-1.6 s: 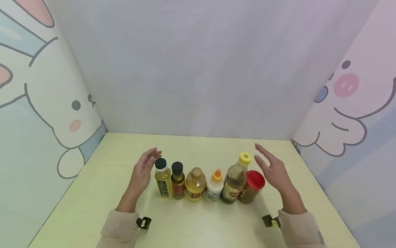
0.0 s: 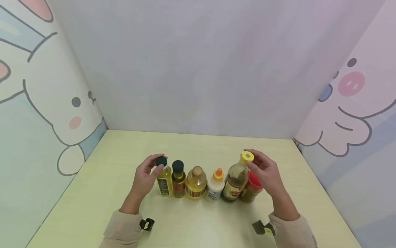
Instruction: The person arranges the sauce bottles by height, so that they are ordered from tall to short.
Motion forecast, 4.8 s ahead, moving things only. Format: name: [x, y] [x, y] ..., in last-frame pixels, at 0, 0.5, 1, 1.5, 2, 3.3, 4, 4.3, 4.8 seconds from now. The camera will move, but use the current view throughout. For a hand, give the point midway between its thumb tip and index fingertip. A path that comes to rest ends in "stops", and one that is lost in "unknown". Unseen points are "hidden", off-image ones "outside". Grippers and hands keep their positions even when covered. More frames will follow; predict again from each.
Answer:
tall vinegar bottle with yellow cap: [237, 178] [236, 178] [237, 179] [236, 177] [235, 169] [220, 150] [212, 143] [208, 139] [202, 136]
right hand: [248, 158] [247, 158] [247, 158] [246, 155] [243, 146] [225, 127] [215, 115] [211, 110] [204, 107]

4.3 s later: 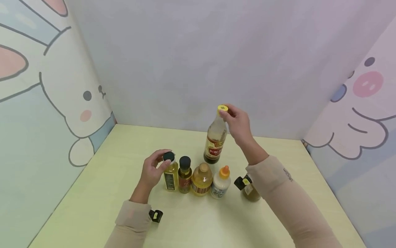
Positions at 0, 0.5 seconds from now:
right hand: [220, 108] [212, 104]

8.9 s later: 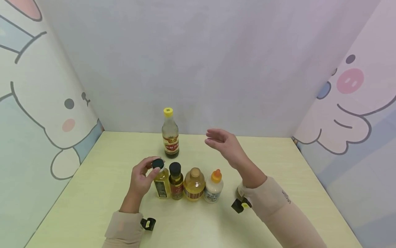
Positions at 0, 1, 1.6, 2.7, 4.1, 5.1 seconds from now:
right hand: [207, 137] [204, 145] [200, 152] [186, 163] [175, 171] [173, 172]

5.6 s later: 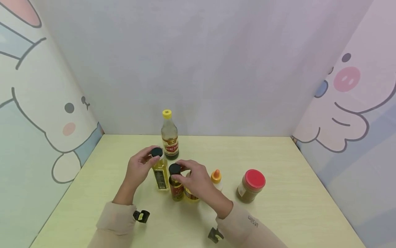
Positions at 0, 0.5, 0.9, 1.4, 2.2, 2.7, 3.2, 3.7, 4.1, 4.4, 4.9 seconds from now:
square yellow oil bottle with dark label: [160, 171] [164, 160] [171, 155] [177, 150] [185, 148] [187, 146] [186, 143] stops
left hand: [157, 154] [161, 143] [169, 138] [177, 135] [186, 134] [188, 131] [190, 126] [188, 125] stops

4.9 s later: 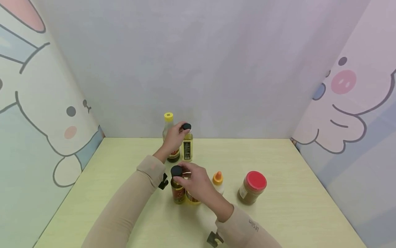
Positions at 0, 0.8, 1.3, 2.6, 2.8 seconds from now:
small black-capped bottle with red label: [178, 187] [179, 178] [180, 169] [199, 149] [200, 147]
right hand: [173, 175] [176, 165] [179, 156] [200, 134] [202, 132]

